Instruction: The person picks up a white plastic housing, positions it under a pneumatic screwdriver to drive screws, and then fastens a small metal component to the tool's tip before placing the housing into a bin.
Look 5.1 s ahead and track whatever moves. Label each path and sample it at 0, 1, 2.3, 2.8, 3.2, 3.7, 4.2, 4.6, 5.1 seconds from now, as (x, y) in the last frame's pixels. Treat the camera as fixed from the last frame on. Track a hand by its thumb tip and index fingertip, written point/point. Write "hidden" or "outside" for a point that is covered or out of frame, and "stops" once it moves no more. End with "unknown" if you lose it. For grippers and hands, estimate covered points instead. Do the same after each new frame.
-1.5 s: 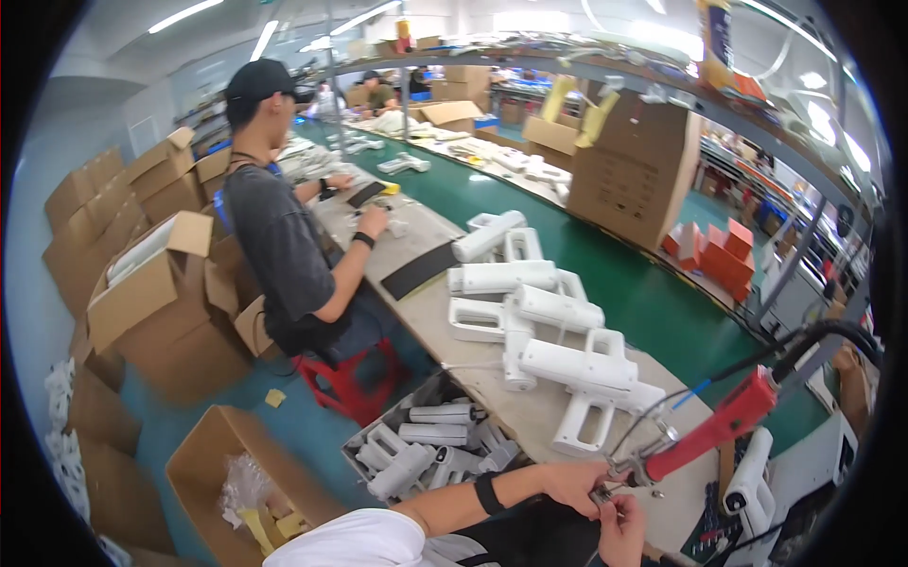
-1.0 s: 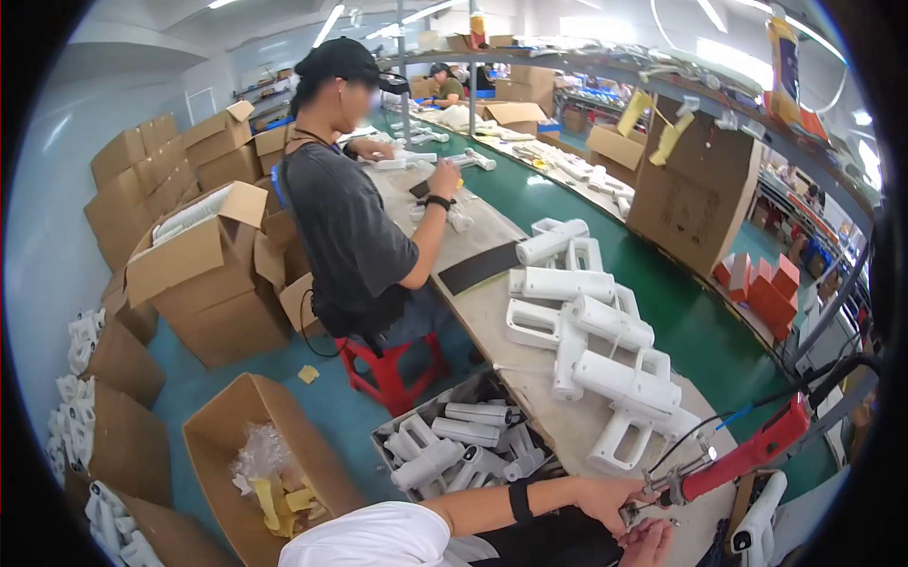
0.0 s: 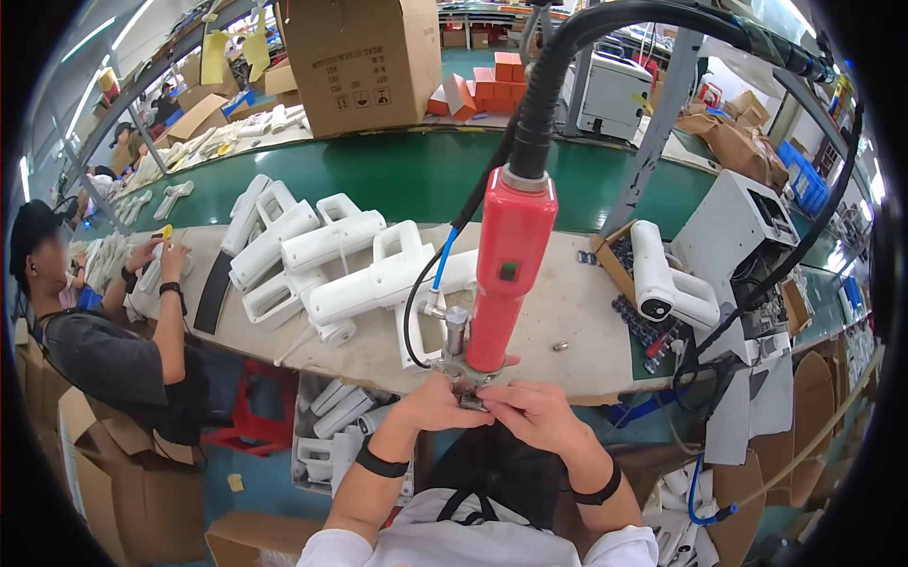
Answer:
red hanging power screwdriver: (505, 269) (422, 284) (420, 285) (453, 286) (456, 286) (474, 296) (472, 285) (493, 291) (463, 286)
left hand: (492, 421)/(503, 353) (455, 461)/(496, 389) (475, 435)/(488, 358) (483, 434)/(509, 368) (485, 431)/(509, 368) (494, 430)/(506, 368) (494, 427)/(501, 364) (485, 425)/(494, 370) (490, 418)/(490, 396)
right hand: (496, 402)/(486, 389) (491, 451)/(496, 442) (477, 428)/(481, 421) (487, 429)/(491, 424) (491, 430)/(496, 417) (489, 427)/(493, 416) (490, 426)/(498, 418) (494, 420)/(495, 403) (545, 417)/(539, 423)

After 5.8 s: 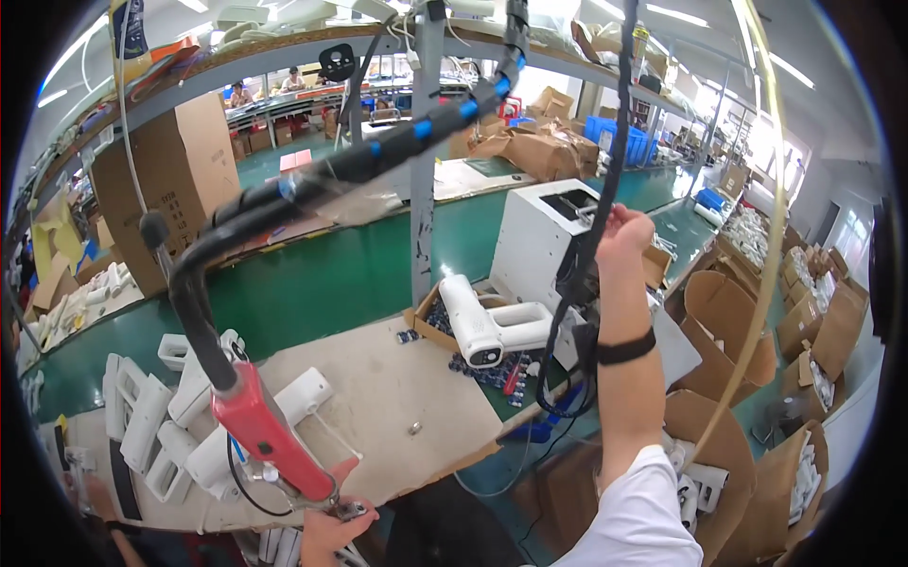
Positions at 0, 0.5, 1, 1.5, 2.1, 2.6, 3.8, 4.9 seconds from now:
red hanging power screwdriver: (272, 437) (263, 440) (236, 444) (229, 441) (204, 465) (218, 453) (220, 446) (274, 443)
small red-handled screwdriver: (512, 380) (512, 380) (512, 380) (512, 380) (512, 380) (512, 380) (453, 549) (427, 552)
left hand: (371, 517)/(339, 466) (361, 505)/(340, 461) outside/(370, 513) outside/(387, 546) outside/(374, 525) (378, 546)/(351, 497) outside/(393, 545) outside/(396, 544)
right hand: (623, 208)/(618, 204) (630, 176)/(623, 172) (448, 544)/(442, 540) (431, 560)/(425, 555) (511, 458)/(512, 455) (516, 420)/(520, 414) (491, 538)/(503, 531) (447, 546)/(475, 536)

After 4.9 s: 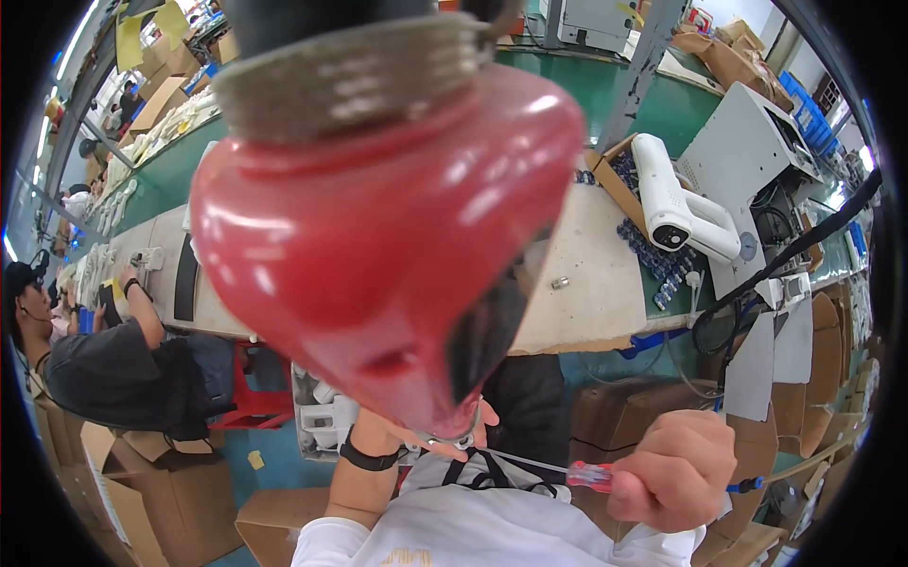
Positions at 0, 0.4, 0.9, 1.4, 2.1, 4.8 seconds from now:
red hanging power screwdriver: (390, 248) (398, 261) (402, 281) (401, 287) (387, 281) (501, 176)
small red-handled screwdriver: (575, 473) (540, 460) (517, 449) (498, 452) (515, 459) (631, 250)
left hand: (462, 458)/(485, 418) (465, 457)/(484, 417) (461, 458)/(478, 418) (468, 452)/(486, 410) (457, 452)/(475, 416) (522, 325)/(514, 300)
right hand: (597, 468)/(627, 464) (560, 454)/(581, 452) (537, 462)/(556, 441) (520, 476)/(541, 456) (536, 478)/(550, 457) (459, 214)/(486, 119)

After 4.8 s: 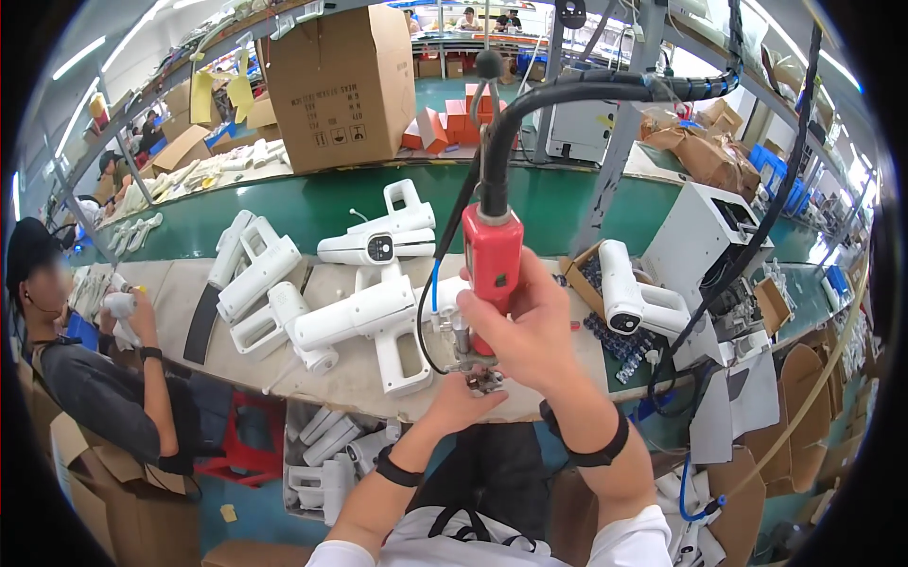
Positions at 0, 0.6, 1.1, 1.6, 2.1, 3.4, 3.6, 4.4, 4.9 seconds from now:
red hanging power screwdriver: (491, 279) (552, 266) (566, 269) (553, 267) (547, 265) (563, 258) (566, 260) (521, 263) (533, 261)
left hand: (503, 394)/(497, 376) (454, 412)/(430, 368) (485, 395)/(469, 359) (499, 385)/(476, 357) (502, 379)/(486, 356) (501, 378)/(498, 368) (500, 378)/(498, 368) (503, 383)/(478, 361) (497, 384)/(485, 374)
right hand: (464, 303)/(483, 242) (515, 246)/(514, 254) (527, 239)/(525, 253) (513, 243)/(510, 254) (505, 246)/(501, 256) (519, 233)/(519, 251) (525, 234)/(523, 249) (482, 240)/(489, 249) (485, 245)/(499, 239)

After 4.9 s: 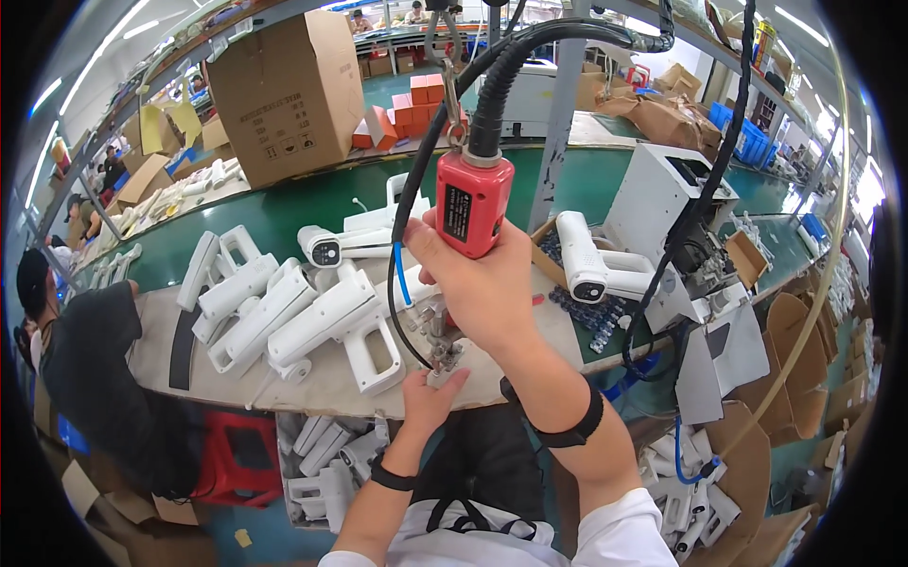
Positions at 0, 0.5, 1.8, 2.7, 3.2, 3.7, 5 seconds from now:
red hanging power screwdriver: (465, 241) (414, 239) (450, 271) (408, 229) stops
white plastic housing with vent holes: (599, 264) (599, 264) (514, 300) (503, 296) stops
white plastic housing: (383, 213) (383, 213) (383, 213) (383, 213) (432, 207) (430, 211) (256, 493)
left hand: (464, 369)/(452, 361) (443, 365)/(437, 351) (442, 380)/(428, 365) (288, 291)/(288, 285) (412, 222)/(401, 200) (403, 228)/(404, 217) (258, 550)/(249, 529)
right hand: (406, 231)/(424, 224) (478, 337)/(495, 303) (528, 324)/(521, 300) (628, 264)/(632, 272) (628, 264)/(625, 269) (628, 263)/(629, 270) (630, 255)/(629, 259)

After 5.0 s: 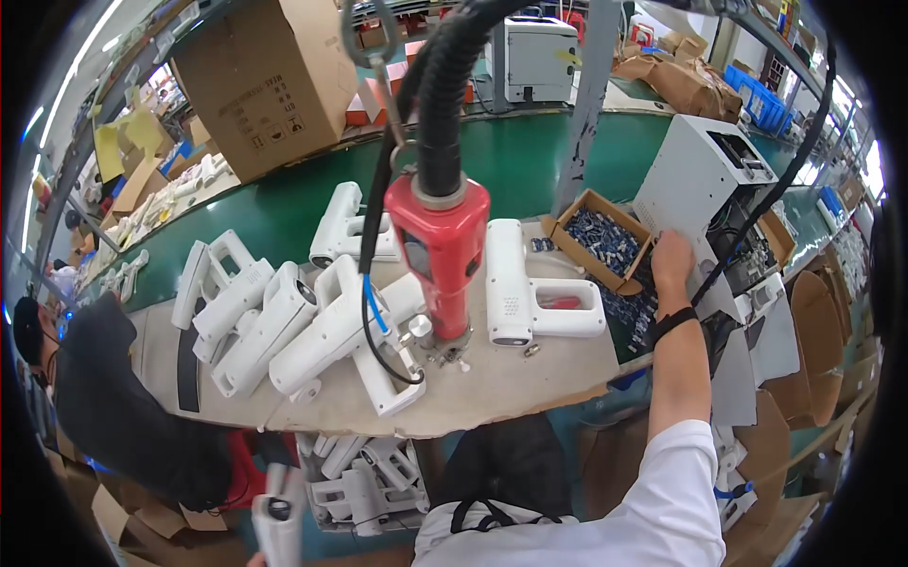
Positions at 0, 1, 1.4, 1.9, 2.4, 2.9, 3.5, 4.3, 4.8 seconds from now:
red hanging power screwdriver: (443, 258) (443, 258) (443, 258) (443, 258) (420, 233) (370, 305) (272, 391) (387, 298) (464, 284)
white plastic housing: (281, 517) (362, 466) (371, 469) hidden hidden hidden hidden hidden hidden
small metal nozzle: (532, 350) (532, 350) (532, 350) (544, 369) (549, 393) (508, 445) (504, 478) (489, 456) (477, 440)
left hand: outside/(278, 547) (371, 490)/(347, 474) (395, 494)/(370, 478) (450, 372)/(405, 327) (475, 371)/(464, 348) (473, 456)/(478, 434) (465, 496)/(480, 478) (471, 463)/(478, 436) (472, 444)/(477, 417)
right hand: (668, 240)/(666, 244) (586, 429)/(588, 430) (537, 370)/(541, 350) (545, 377)/(550, 365) (552, 400)/(551, 382) (519, 448)/(516, 430) (514, 482)/(511, 471) (501, 462)/(494, 445) (496, 448)/(493, 431)

